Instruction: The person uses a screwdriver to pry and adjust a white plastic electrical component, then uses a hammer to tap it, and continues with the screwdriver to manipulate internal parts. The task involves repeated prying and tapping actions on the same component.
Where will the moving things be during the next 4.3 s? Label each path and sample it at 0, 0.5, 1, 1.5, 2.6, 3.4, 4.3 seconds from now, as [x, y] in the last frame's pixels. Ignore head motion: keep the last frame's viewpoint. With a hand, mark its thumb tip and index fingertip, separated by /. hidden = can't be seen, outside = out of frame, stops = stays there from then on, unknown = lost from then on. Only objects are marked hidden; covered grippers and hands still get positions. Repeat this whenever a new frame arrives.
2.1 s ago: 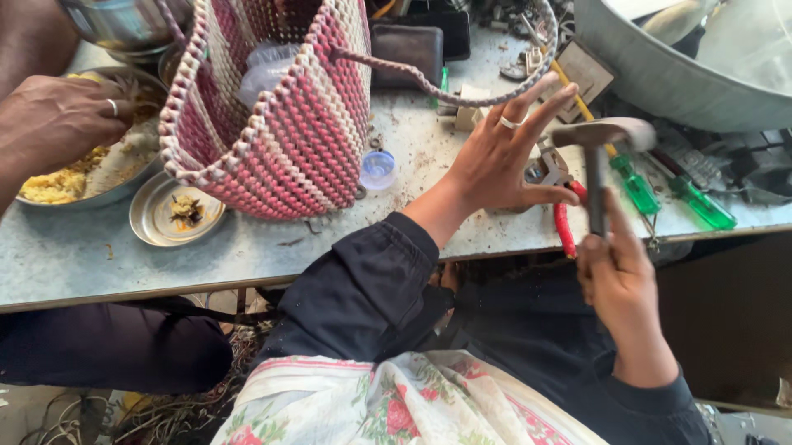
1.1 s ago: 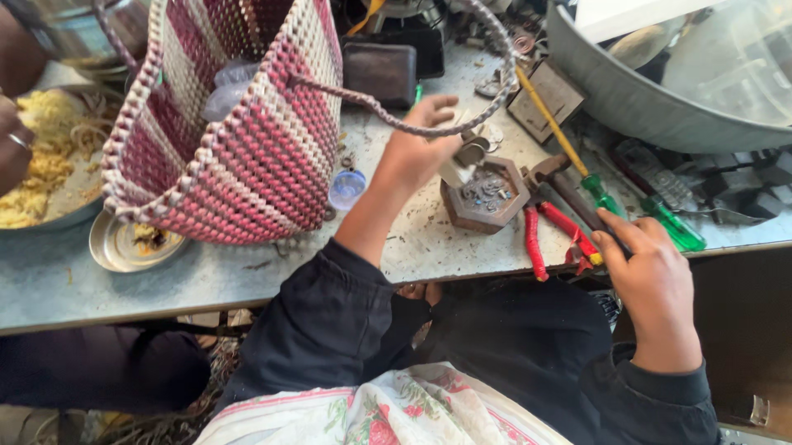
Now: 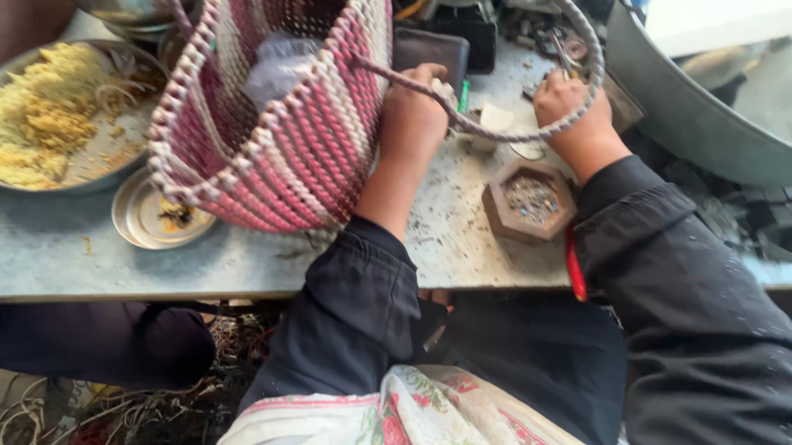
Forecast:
small green-handled screwdriver: [464, 95] hidden hidden hidden [594, 96] [533, 394] [444, 420]
flat white plastic switch: hidden hidden [503, 93] [441, 41] [467, 106] [478, 349] outside
chunky cream plastic electrical housing: [443, 99] [434, 126] stops
left hand: [441, 83]/[441, 66] [495, 80]/[494, 52] [521, 104]/[518, 71] [447, 45]/[446, 41] [477, 80]/[493, 88] [515, 374]/[515, 365] outside
right hand: [543, 91]/[544, 87] [544, 79]/[554, 82] [542, 94]/[536, 71] [472, 98]/[459, 89] [600, 103]/[614, 98] [555, 398]/[515, 387] [459, 420]/[438, 409]

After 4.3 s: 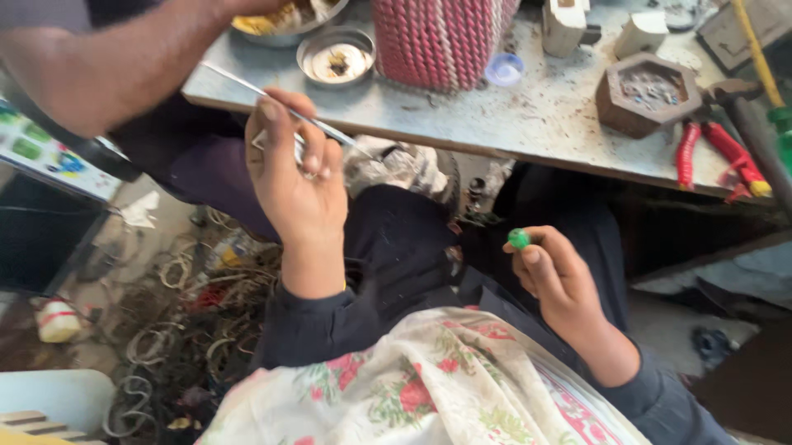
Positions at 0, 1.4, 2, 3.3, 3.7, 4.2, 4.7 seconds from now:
small green-handled screwdriver: [519, 239] [521, 241] [515, 210] [499, 218] [489, 226] [486, 227] [500, 236]
flat white plastic switch: [282, 145] [443, 207] [405, 185] [400, 202] [398, 199] [413, 198] [405, 164]
left hand: [267, 95]/[302, 93] [483, 221]/[484, 217] [453, 189]/[446, 179] [445, 197]/[437, 196] [445, 196]/[435, 190] [458, 197]/[448, 191] [419, 151]/[443, 157]
right hand: [531, 249]/[512, 245] [536, 250]/[530, 223] [519, 226]/[526, 202] [496, 230]/[515, 215] [504, 240]/[501, 228] [496, 247]/[506, 227] [507, 250]/[495, 213]

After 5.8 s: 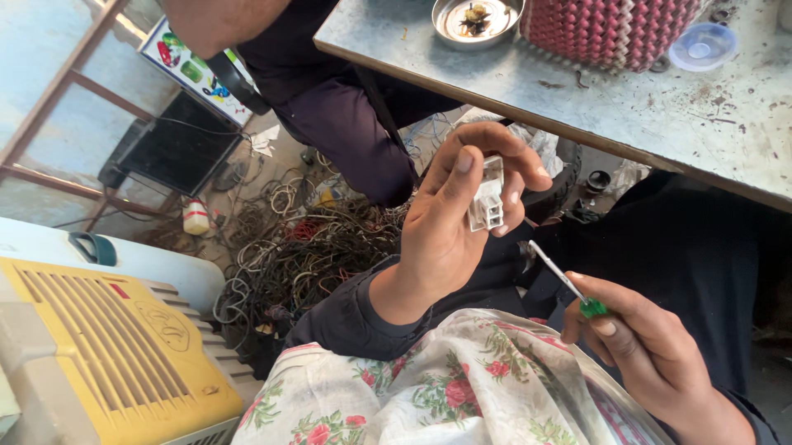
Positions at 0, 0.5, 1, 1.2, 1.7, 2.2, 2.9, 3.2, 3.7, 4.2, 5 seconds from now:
small green-handled screwdriver: [587, 303] [584, 307] [580, 301] [578, 301] [584, 285] [597, 286] [592, 308] [591, 307] [586, 300] [589, 296] [589, 248]
flat white plastic switch: [486, 194] [504, 208] [536, 218] [551, 198] [572, 188] [541, 212] [538, 218] [543, 220] [550, 222] [567, 199] hidden
left hand: [464, 154]/[511, 155] [479, 166]/[527, 168] [532, 201]/[570, 193] [551, 205]/[586, 192] [577, 206]/[599, 176] [550, 205]/[581, 152] [534, 178]/[594, 168] [543, 187]/[590, 170] [558, 205]/[589, 169] [567, 208]/[600, 170] [571, 193]/[599, 158]
right hand: [598, 320]/[575, 277] [595, 327]/[575, 278] [588, 322]/[570, 271] [598, 315]/[563, 276] [586, 307]/[579, 259] [600, 303]/[576, 258] [606, 321]/[572, 283] [607, 322]/[572, 282] [610, 294]/[564, 281] [613, 290]/[562, 284] [598, 271]/[598, 234]

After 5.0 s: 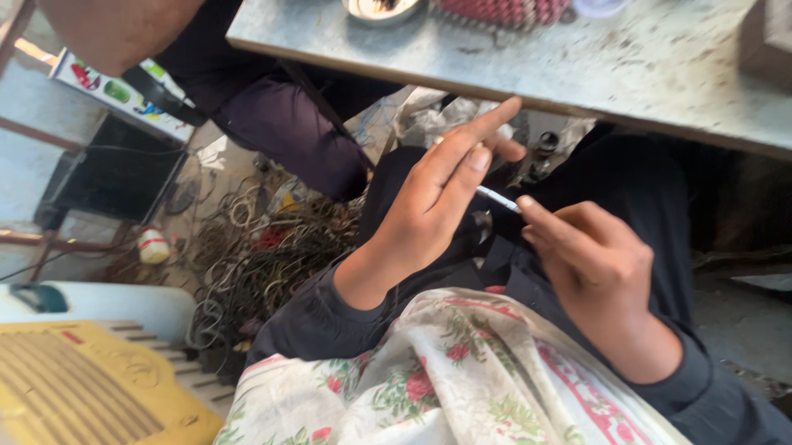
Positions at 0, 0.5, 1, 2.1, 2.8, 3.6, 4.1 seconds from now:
small green-handled screwdriver: [517, 209] [550, 217] [552, 223] [553, 225] [553, 231] [561, 237] [557, 257]
left hand: [482, 154]/[506, 114] [482, 151]/[510, 101] [474, 149]/[507, 102] [476, 146]/[502, 104] [476, 148]/[506, 108] [449, 134]/[493, 108] [435, 128]/[501, 118]
right hand: [532, 230]/[522, 193] [549, 224]/[549, 195] [546, 229]/[547, 197] [545, 234]/[551, 206] [556, 240]/[552, 215] [558, 245]/[566, 222] [562, 269]/[562, 232]

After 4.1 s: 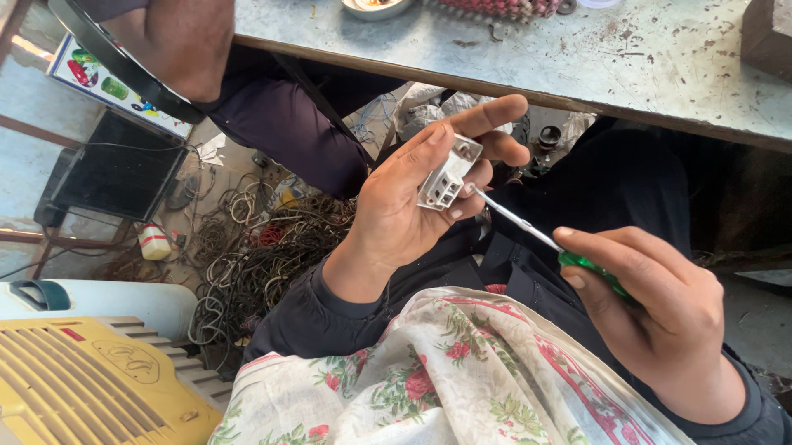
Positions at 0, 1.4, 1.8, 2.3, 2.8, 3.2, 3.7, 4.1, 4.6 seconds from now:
small green-handled screwdriver: [563, 255] hidden [486, 280] [468, 283] [471, 275] [481, 257] [482, 252] [479, 243] [475, 241]
flat white plastic switch: [449, 173] [137, 261] [303, 240] [353, 237] [368, 231] [380, 225] [379, 209] stops
left hand: [439, 125]/[506, 114] [55, 271]/[74, 175] [256, 213]/[315, 164] [321, 204]/[374, 174] [356, 211]/[381, 173] [378, 220]/[388, 170] [385, 222]/[398, 166] [389, 223]/[393, 161] [393, 217]/[393, 159]

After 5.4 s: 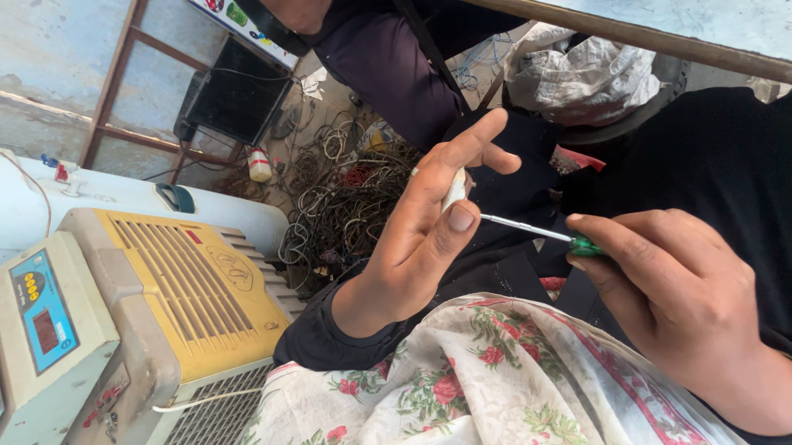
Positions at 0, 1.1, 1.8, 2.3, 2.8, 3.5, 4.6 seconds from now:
small green-handled screwdriver: [575, 244] [589, 274] [569, 277] [566, 281] [566, 281] [564, 275] [559, 276]
flat white plastic switch: [455, 190] [414, 199] [436, 207] [433, 208] [436, 205] [447, 205] [449, 221]
left hand: [466, 213]/[486, 135] [393, 167]/[461, 124] [422, 167]/[492, 135] [415, 170]/[482, 140] [419, 165]/[489, 140] [436, 175]/[488, 132] [416, 198]/[479, 151]
right hand: [574, 266]/[578, 220] [588, 295]/[588, 241] [567, 310]/[568, 247] [567, 312]/[566, 249] [564, 310]/[563, 247] [575, 304]/[561, 249] [578, 278]/[548, 282]

